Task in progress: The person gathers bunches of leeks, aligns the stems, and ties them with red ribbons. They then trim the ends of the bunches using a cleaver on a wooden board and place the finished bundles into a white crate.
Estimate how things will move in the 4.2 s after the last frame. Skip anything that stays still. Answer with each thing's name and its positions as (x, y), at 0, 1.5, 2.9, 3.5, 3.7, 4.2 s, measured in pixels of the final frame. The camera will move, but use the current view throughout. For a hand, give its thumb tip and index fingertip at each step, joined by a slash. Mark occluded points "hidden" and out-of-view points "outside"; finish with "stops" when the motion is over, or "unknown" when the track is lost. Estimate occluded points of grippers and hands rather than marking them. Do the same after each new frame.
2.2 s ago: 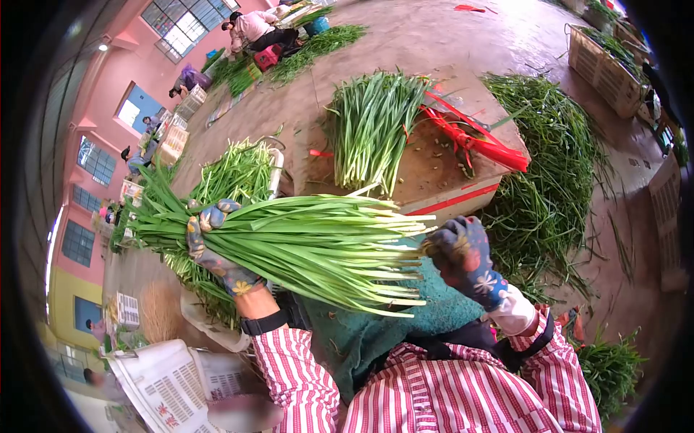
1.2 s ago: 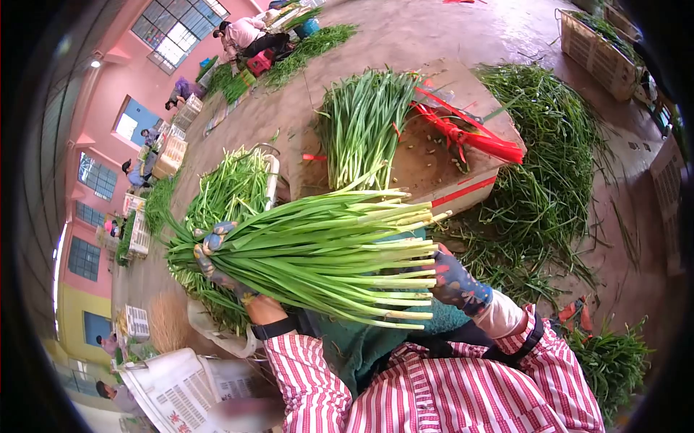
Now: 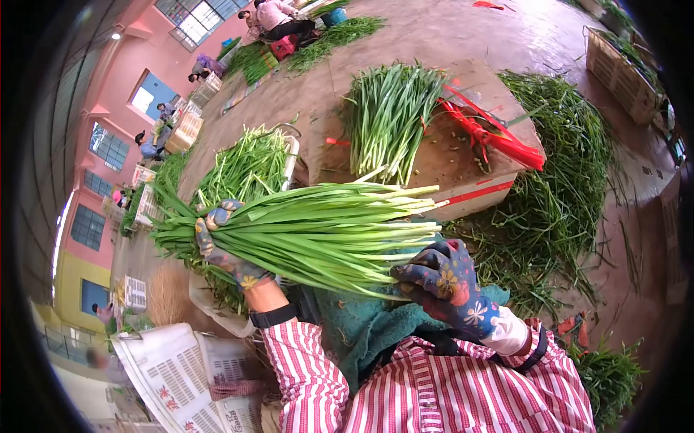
small bunch of green leeks: (298, 233) (294, 244) (265, 240) (270, 240) (282, 246) (301, 252)
left hand: (199, 222)/(209, 228) (198, 238)/(208, 245) (194, 223)/(201, 227) (192, 227)/(199, 228) (186, 240)/(198, 249) (196, 255)/(194, 244)
right hand: (407, 293)/(398, 273) (442, 294)/(428, 297) (414, 273)/(422, 253) (412, 248)/(401, 247) (461, 252)/(449, 247) (481, 265)/(475, 247)

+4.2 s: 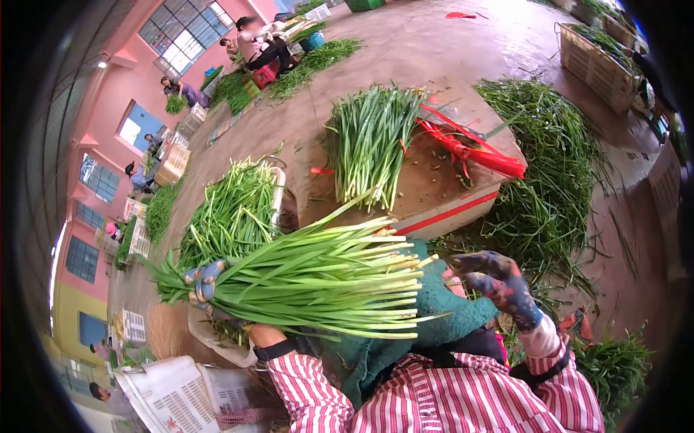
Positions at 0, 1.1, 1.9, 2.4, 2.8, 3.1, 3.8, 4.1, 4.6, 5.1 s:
small bunch of green leeks: (295, 281) (278, 299) (284, 302) (284, 306) (283, 305) (284, 306) (281, 307) (282, 304) (331, 164) (385, 206)
left hand: (194, 290)/(191, 280) (196, 318)/(196, 313) (198, 314)/(197, 314) (199, 320)/(198, 326) (195, 315)/(196, 317) (200, 312)/(198, 312) (199, 307)/(201, 313) (185, 302)/(187, 302) (321, 165)/(332, 117) (313, 236)/(340, 205)
right hand: (468, 279)/(460, 263) (396, 298)/(392, 287) (399, 267)/(393, 248) (392, 281)/(385, 268) (442, 265)/(446, 255) (391, 285)/(382, 273) (482, 273)/(490, 266) (427, 263)/(423, 238) (353, 268)/(344, 169) (393, 157)/(362, 157)

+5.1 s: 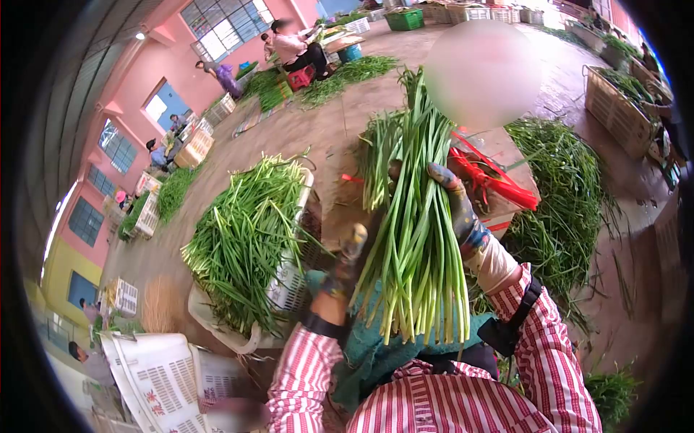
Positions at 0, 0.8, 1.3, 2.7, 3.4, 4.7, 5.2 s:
small bunch of green leeks: (420, 211) (376, 208) (372, 202) (375, 201) (324, 162) (394, 155) hidden
single leek stalk: hidden hidden hidden (417, 275) (434, 262) (494, 99) hidden
left hand: (354, 227)/(377, 206) (385, 231)/(402, 224) (373, 230)/(382, 222) (396, 261)/(402, 242) (345, 202)/(349, 169) (395, 187)/(402, 188) (381, 185)/(388, 184)
right hand: (433, 171)/(407, 167) (421, 223)/(413, 218) (397, 280)/(411, 234) (424, 279)/(421, 278) (490, 289)/(485, 291) (501, 101)/(487, 102) (411, 159)/(413, 160)

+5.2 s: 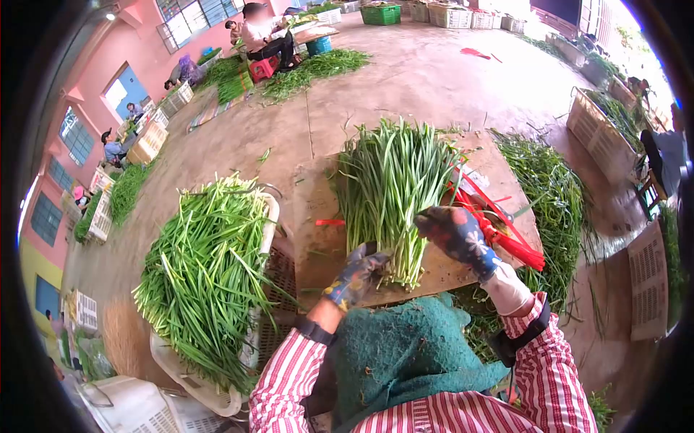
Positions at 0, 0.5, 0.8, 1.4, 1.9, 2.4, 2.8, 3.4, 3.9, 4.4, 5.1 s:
red ribbon: (330, 223) (330, 223) (330, 223) (330, 223) (330, 223) (330, 223) (330, 223) (335, 221) hidden hidden (396, 216)
left hand: (382, 252)/(385, 243) (375, 250)/(371, 238) (417, 239)/(415, 211) (438, 250)/(451, 204) (412, 247)/(411, 198) (422, 248)/(423, 201) (416, 233)/(421, 203) (324, 222)/(318, 222) (353, 198)/(347, 205) (390, 211)/(386, 212) (378, 196)/(389, 209)
right hand: (425, 223)/(423, 219) (452, 243)/(448, 247) (470, 234)/(464, 233) (443, 235)/(436, 229) (445, 226)/(445, 219) (448, 221)/(446, 223) (431, 219)/(435, 219) (433, 214)/(437, 213) (419, 205)/(425, 207) (422, 236)/(409, 232) (394, 218)/(401, 222)

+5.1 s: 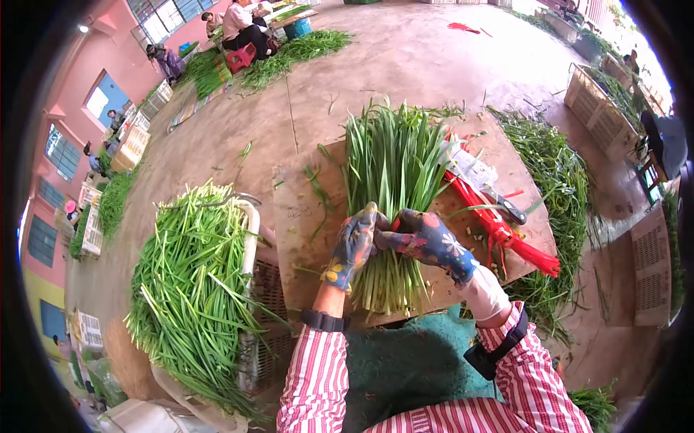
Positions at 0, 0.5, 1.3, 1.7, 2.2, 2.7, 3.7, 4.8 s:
large bundle of green leeks: (390, 197) (392, 201) (380, 196) (375, 198) (380, 201) (381, 214) (287, 122) (384, 197)
red ribbon: (393, 227) (316, 230) (333, 233) (342, 235) (350, 237) (360, 240) (352, 202) (346, 243)
left hand: (370, 208)/(384, 220) (360, 228)/(358, 222) (369, 230)/(364, 231) (377, 242)/(377, 233) (375, 246)/(377, 230) (336, 253)/(346, 238) (287, 192)/(300, 180) (340, 249)/(321, 215)
right hand: (391, 234)/(399, 237) (396, 224)/(397, 233) (385, 229)/(388, 236) (392, 230)/(382, 244) (381, 237)/(382, 245) (384, 235)/(386, 244) (377, 195)/(375, 189) (366, 247)/(362, 254)

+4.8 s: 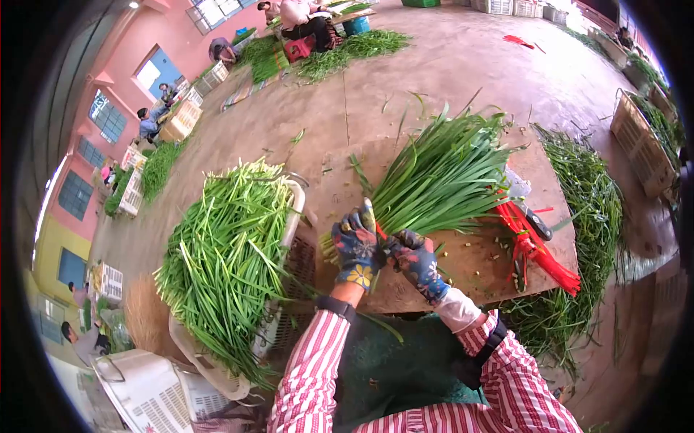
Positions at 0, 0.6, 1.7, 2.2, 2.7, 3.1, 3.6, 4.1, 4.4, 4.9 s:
large bundle of green leeks: (423, 195) (425, 196) (422, 208) (411, 207) (418, 214) (419, 213) (423, 214) (421, 214) (424, 208) (421, 201)
left hand: (375, 235)/(362, 201) (372, 248)/(364, 203) (381, 247)/(361, 220) (375, 248)/(361, 231) (374, 249)/(362, 216) (374, 251)/(364, 213) (376, 255)/(363, 211) (374, 251)/(365, 209) (375, 252)/(363, 214) (384, 252)/(366, 213)
right hand: (398, 236)/(393, 242) (387, 217)/(386, 228) (374, 221)/(374, 229) (369, 217)/(372, 227) (400, 269)/(408, 270) (432, 280)/(442, 282) (508, 358)/(512, 349) (417, 280)/(418, 278) (377, 255)/(383, 255) (383, 219)/(392, 211)

